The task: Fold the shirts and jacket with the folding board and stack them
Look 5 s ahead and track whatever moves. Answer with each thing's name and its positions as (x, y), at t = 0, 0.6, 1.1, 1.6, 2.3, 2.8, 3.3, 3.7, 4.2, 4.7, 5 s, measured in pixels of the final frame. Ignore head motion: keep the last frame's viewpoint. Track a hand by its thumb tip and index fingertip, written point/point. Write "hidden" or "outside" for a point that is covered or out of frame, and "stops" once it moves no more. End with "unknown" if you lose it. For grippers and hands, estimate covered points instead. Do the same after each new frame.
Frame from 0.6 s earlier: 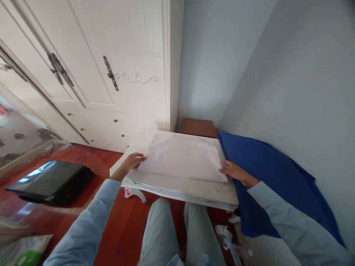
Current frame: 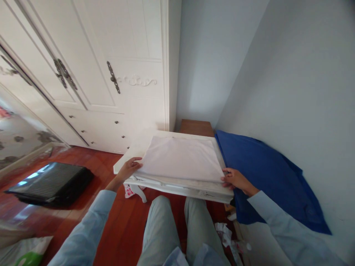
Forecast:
folded white shirt: (181, 159) (181, 160) (182, 160) (182, 160) (182, 160) (182, 160) (182, 160) (188, 161) (184, 158) (174, 160) (174, 159)
left hand: (143, 164)/(142, 160) (140, 164)/(138, 158) (172, 151)/(170, 145) (167, 147)/(165, 142) (158, 147)/(156, 141) (140, 153)/(138, 151) (139, 173)/(140, 172) (150, 162)/(147, 167) (143, 156)/(140, 161) (133, 167)/(131, 169) (132, 166)/(129, 166)
right hand: (220, 178)/(221, 171) (222, 182)/(223, 175) (180, 155)/(180, 148) (201, 147)/(203, 142) (200, 147)/(203, 142) (201, 146)/(203, 141) (184, 194)/(179, 181) (167, 194)/(165, 185) (200, 165)/(194, 166) (215, 160)/(212, 162) (211, 148)/(207, 150)

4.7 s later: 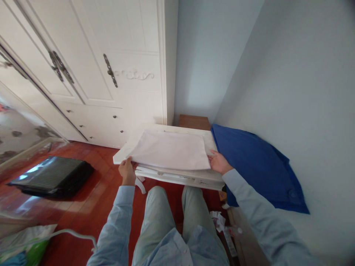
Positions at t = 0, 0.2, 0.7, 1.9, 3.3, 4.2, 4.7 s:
folded white shirt: (171, 151) (170, 150) (168, 152) (265, 160) (246, 156) (248, 152) (246, 162)
left hand: (132, 157)/(129, 160) (130, 157)/(128, 157) (134, 149)/(133, 149) (216, 130)/(216, 131) (219, 126)/(217, 127) (252, 162)/(249, 162) (231, 166)/(231, 168)
right hand: (209, 151)/(206, 153) (206, 140)/(203, 142) (192, 135)/(194, 135) (314, 129)/(305, 125) (309, 176)/(312, 180) (290, 162)/(288, 159) (282, 185)/(284, 186)

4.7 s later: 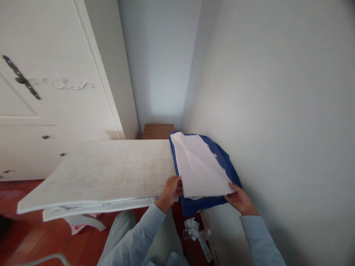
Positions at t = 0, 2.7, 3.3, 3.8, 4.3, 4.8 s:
left hand: (183, 176)/(183, 178) (188, 199)/(190, 206) (191, 198)/(192, 202) (192, 202)/(192, 206) (184, 200)/(184, 208) (192, 169)/(189, 159)
right hand: (227, 183)/(228, 182) (200, 136)/(203, 139) (217, 170)/(219, 171) (228, 181)/(229, 182) (229, 193)/(232, 194) (209, 157)/(207, 157)

